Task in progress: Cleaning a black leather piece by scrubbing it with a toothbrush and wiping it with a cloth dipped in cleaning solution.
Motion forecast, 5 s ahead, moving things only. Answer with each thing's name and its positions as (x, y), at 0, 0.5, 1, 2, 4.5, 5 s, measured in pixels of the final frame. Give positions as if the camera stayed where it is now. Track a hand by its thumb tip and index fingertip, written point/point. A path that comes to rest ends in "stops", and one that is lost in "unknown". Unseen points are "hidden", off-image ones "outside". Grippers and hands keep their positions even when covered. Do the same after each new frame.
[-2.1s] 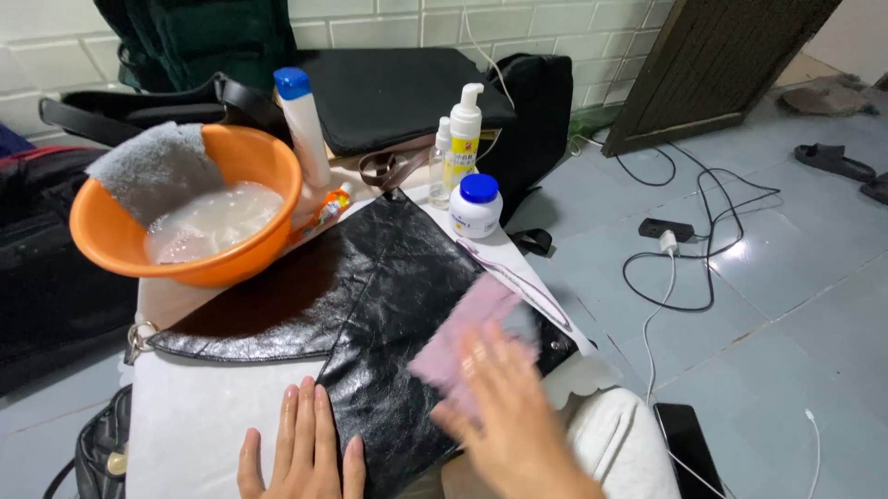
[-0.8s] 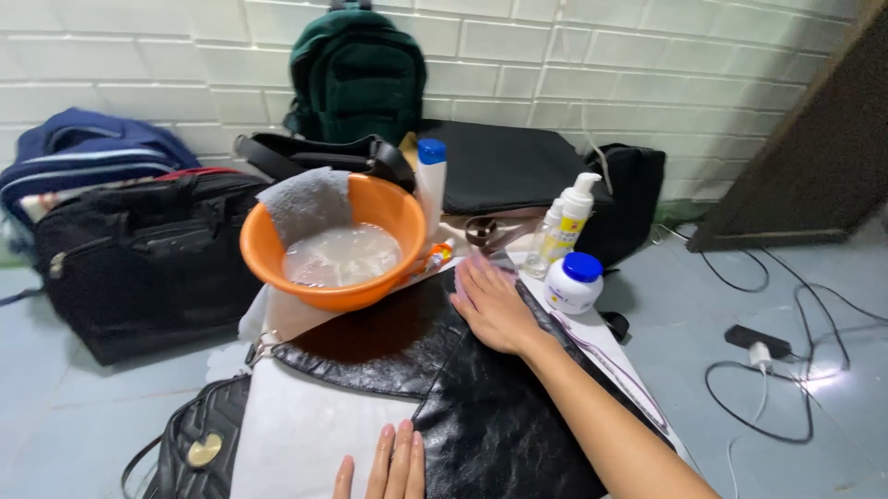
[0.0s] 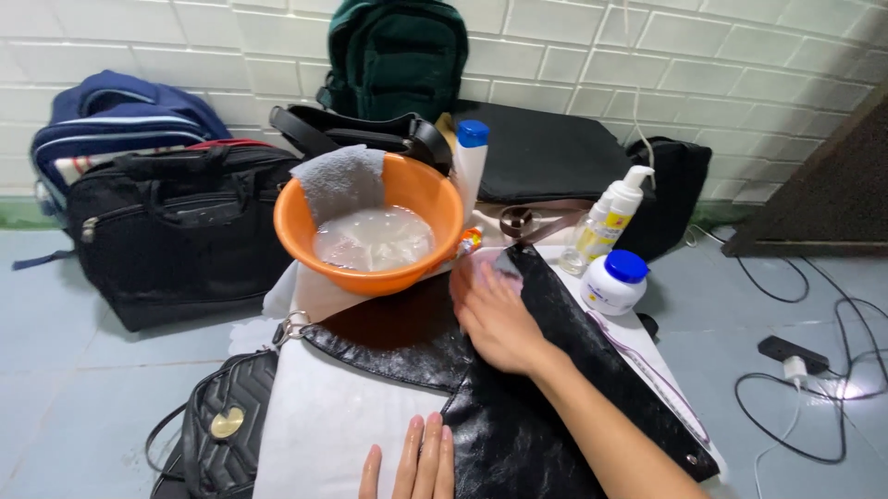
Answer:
pink cleaning cloth: (484, 280) (442, 297) (343, 344) (513, 281) (511, 462) (647, 415)
left hand: (444, 456)/(451, 436) (489, 488)/(457, 437) (492, 485)/(455, 427) (477, 497)/(441, 438) unknown
right hand: (462, 313)/(461, 302) (416, 344)/(416, 316) (331, 385)/(308, 350) (491, 305)/(493, 274) (478, 472)/(472, 484) (647, 493)/(629, 432)

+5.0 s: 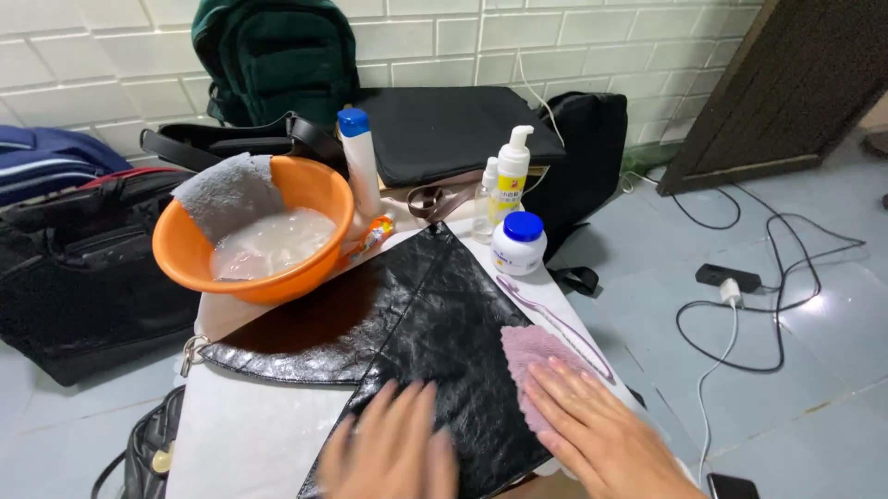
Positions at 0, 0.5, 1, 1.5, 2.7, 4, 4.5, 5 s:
pink cleaning cloth: (541, 367) (443, 269) (442, 289) (449, 273) (356, 291) (421, 265) (468, 362) (513, 428)
left hand: (442, 444)/(429, 390) (470, 395)/(448, 352) (470, 387)/(443, 349) (470, 400)/(444, 352) (284, 425)/(235, 373) (365, 372)/(366, 337) (365, 378)/(365, 340) (364, 382)/(364, 343)
right hand: (545, 440)/(527, 386) (434, 311)/(423, 274) (439, 336)/(428, 305) (442, 311)/(434, 285) (345, 315)/(342, 286) (408, 290)/(401, 265) (447, 413)/(448, 362) (495, 480)/(495, 423)

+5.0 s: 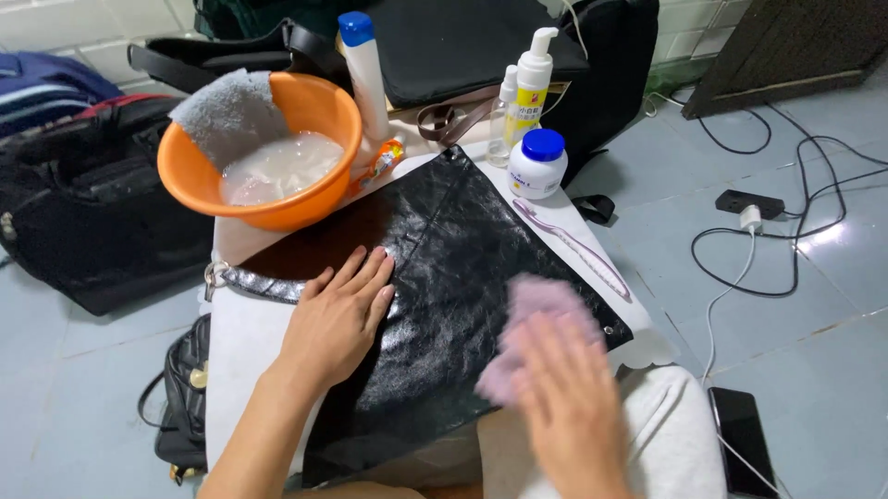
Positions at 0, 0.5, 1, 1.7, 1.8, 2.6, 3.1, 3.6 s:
pink cleaning cloth: (538, 333) (385, 376) (565, 309) (510, 240) (553, 298) (490, 274) (519, 329) (542, 319)
left hand: (389, 295)/(387, 259) (388, 290)/(387, 254) (516, 320)/(486, 272) (509, 325)/(484, 277) (499, 322)/(478, 274) (380, 321)/(397, 281) (368, 324)/(361, 267) outside
right hand: (520, 379)/(520, 329) (366, 440)/(355, 409) (560, 353)/(551, 316) (511, 285)/(493, 248) (557, 346)/(536, 305) (464, 316)/(469, 266) (484, 388)/(496, 316) (503, 372)/(521, 313)

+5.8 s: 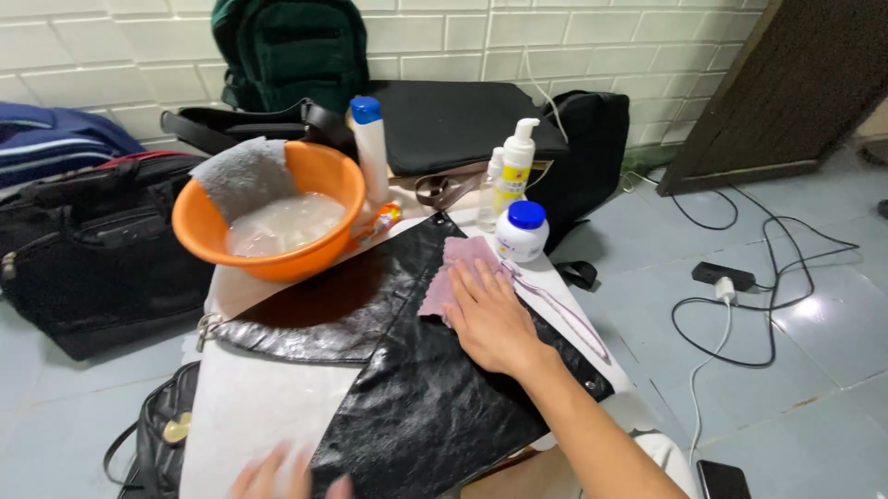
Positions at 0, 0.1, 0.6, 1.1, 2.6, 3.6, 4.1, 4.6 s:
pink cleaning cloth: (465, 274) (450, 288) (426, 246) (371, 266) (372, 269) (424, 240) (490, 396) (432, 235)
left hand: (343, 476)/(308, 449) (370, 457)/(347, 412) (379, 454)/(371, 414) (382, 451)/(372, 415) (377, 454)/(370, 417) (375, 453)/(364, 419) (374, 446)/(361, 413) (414, 283)/(400, 257)
right hand: (449, 310)/(457, 272) (437, 331)/(440, 292) (412, 270)/(419, 237) (356, 299)/(359, 307) (371, 292)/(376, 294) (411, 263)/(422, 235) (492, 463)/(476, 416) (406, 271)/(417, 235)

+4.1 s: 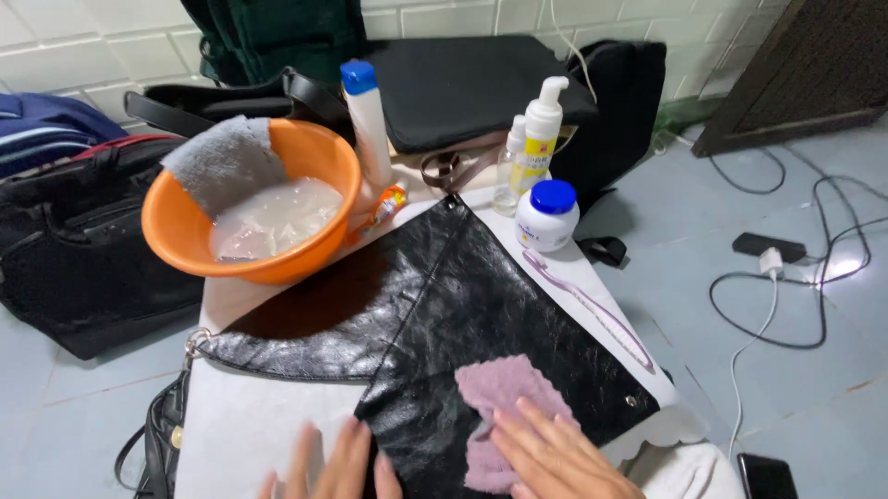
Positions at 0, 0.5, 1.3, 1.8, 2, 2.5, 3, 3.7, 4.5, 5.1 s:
pink cleaning cloth: (511, 413) (441, 228) (536, 370) (471, 281) (533, 371) (469, 281) (535, 366) (556, 379) (535, 343) (544, 391)
left hand: (385, 464)/(369, 430) (422, 286)/(406, 255) (416, 285)/(391, 258) (415, 293)/(395, 261) (414, 293)/(390, 259) (421, 290)/(395, 260) (424, 299)/(390, 259) stops
right hand: (515, 490)/(496, 437) (413, 269)/(425, 228) (519, 420)/(521, 353) (455, 320)/(457, 268) (524, 429)/(511, 355) (448, 320)/(446, 269) (522, 417)/(508, 346) (562, 421)/(534, 366) (518, 389)/(508, 323) (514, 473)/(514, 393)

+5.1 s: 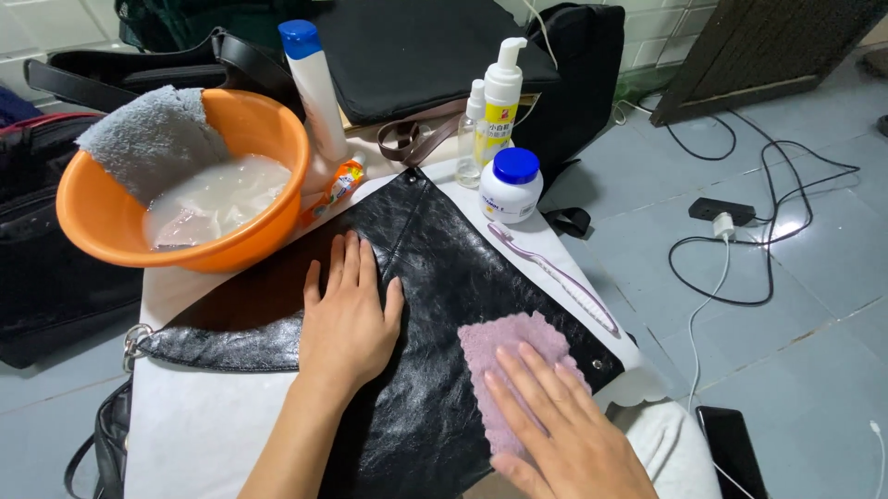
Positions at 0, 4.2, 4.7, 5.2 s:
pink cleaning cloth: (519, 371) (440, 309) (463, 295) (406, 252)
black leather piece: (402, 330) (277, 391) (335, 401) (332, 406)
right hand: (491, 457)/(489, 376) (414, 275)/(431, 280) (432, 270)/(454, 266) (404, 268)/(391, 237)

